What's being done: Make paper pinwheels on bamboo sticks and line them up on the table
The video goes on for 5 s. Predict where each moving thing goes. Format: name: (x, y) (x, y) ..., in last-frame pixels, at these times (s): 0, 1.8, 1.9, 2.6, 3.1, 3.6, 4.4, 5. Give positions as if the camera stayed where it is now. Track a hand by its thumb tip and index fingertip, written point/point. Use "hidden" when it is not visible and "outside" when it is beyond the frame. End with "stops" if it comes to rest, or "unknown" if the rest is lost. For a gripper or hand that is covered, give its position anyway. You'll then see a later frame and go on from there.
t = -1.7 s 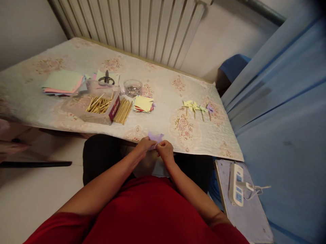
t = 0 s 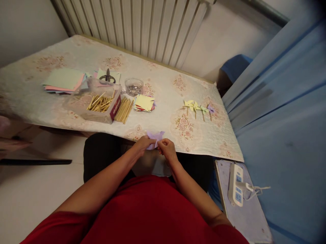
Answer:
right hand: (158, 142)/(160, 145) (162, 144)/(162, 143) (161, 146)/(161, 148) (159, 141)/(158, 142) (157, 142)/(157, 142) (166, 140)/(165, 138) (162, 149)/(159, 147) (160, 148)/(158, 148)

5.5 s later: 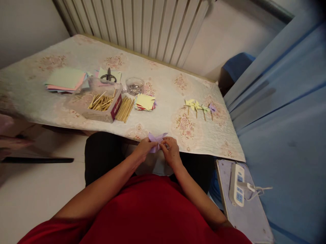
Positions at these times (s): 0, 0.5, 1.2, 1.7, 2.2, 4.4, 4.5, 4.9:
purple paper pinwheel: (157, 141) (157, 142) (156, 142) (158, 142) (157, 140) (154, 118) (154, 117) (151, 113)
left hand: (158, 144)/(159, 143) (159, 145)/(159, 143) (158, 145)/(158, 145) (158, 143)/(158, 143) (158, 142)/(159, 140) (153, 119)/(155, 118) (153, 119)/(155, 117) (151, 113)/(152, 112)
right hand: (161, 144)/(160, 146) (162, 144)/(162, 147) (161, 144)/(161, 147) (163, 140)/(163, 139) (158, 141)/(160, 144) (132, 85)/(132, 87) (132, 81)/(132, 84) (167, 101)/(166, 104)

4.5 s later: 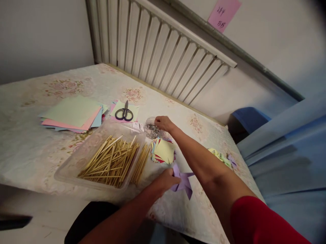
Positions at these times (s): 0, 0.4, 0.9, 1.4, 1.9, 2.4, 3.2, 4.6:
purple paper pinwheel: (182, 180) (182, 177) (183, 177) (182, 176) (182, 176) (182, 177) (181, 176) (179, 170)
left hand: (181, 183)/(182, 179) (182, 178)/(183, 175) (182, 180)/(182, 177) (182, 179)/(183, 174) (182, 180)/(183, 174) (182, 180)/(183, 174) (182, 179)/(182, 175) (181, 173)/(180, 168)
right hand: (157, 124)/(156, 127) (198, 156)/(196, 159) (196, 183)/(195, 183) (189, 187)/(186, 185) (186, 191)/(186, 190) (186, 191)/(185, 188) (185, 188)/(182, 188) (185, 188)/(182, 192)

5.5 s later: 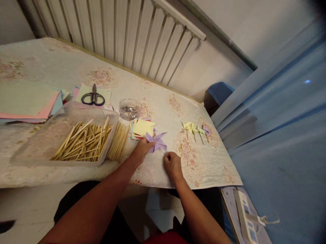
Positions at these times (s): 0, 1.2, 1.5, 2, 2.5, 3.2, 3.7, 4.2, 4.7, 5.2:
small metal thumbtack: (168, 158) (157, 145) (157, 145) (157, 145) hidden hidden hidden hidden hidden hidden
right hand: (168, 157)/(165, 159) (159, 145)/(158, 146) stops

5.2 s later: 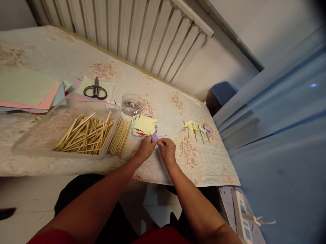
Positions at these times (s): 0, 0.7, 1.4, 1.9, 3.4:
left hand: (155, 141)/(155, 143) (155, 141)/(154, 143) (154, 141)/(154, 142) (155, 141)/(155, 142) (159, 146)/(162, 142)
right hand: (160, 141)/(158, 145) (160, 141)/(158, 145) (159, 141)/(158, 144) (158, 141)/(162, 139) (159, 143)/(159, 143)

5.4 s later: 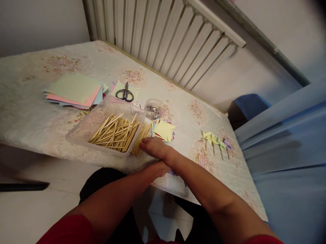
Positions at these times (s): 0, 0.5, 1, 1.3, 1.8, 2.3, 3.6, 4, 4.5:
purple paper pinwheel: hidden hidden hidden (179, 161) (180, 165) (204, 186) (218, 227) (217, 228) (221, 232)
bamboo stick: hidden hidden (187, 155) (215, 177) (228, 197) (225, 211) outside outside outside
right hand: (144, 148)/(142, 149) (143, 152)/(141, 153) (186, 157)/(183, 150) (217, 174)/(209, 166) (230, 193)/(222, 181) (225, 204)/(216, 194) outside outside outside

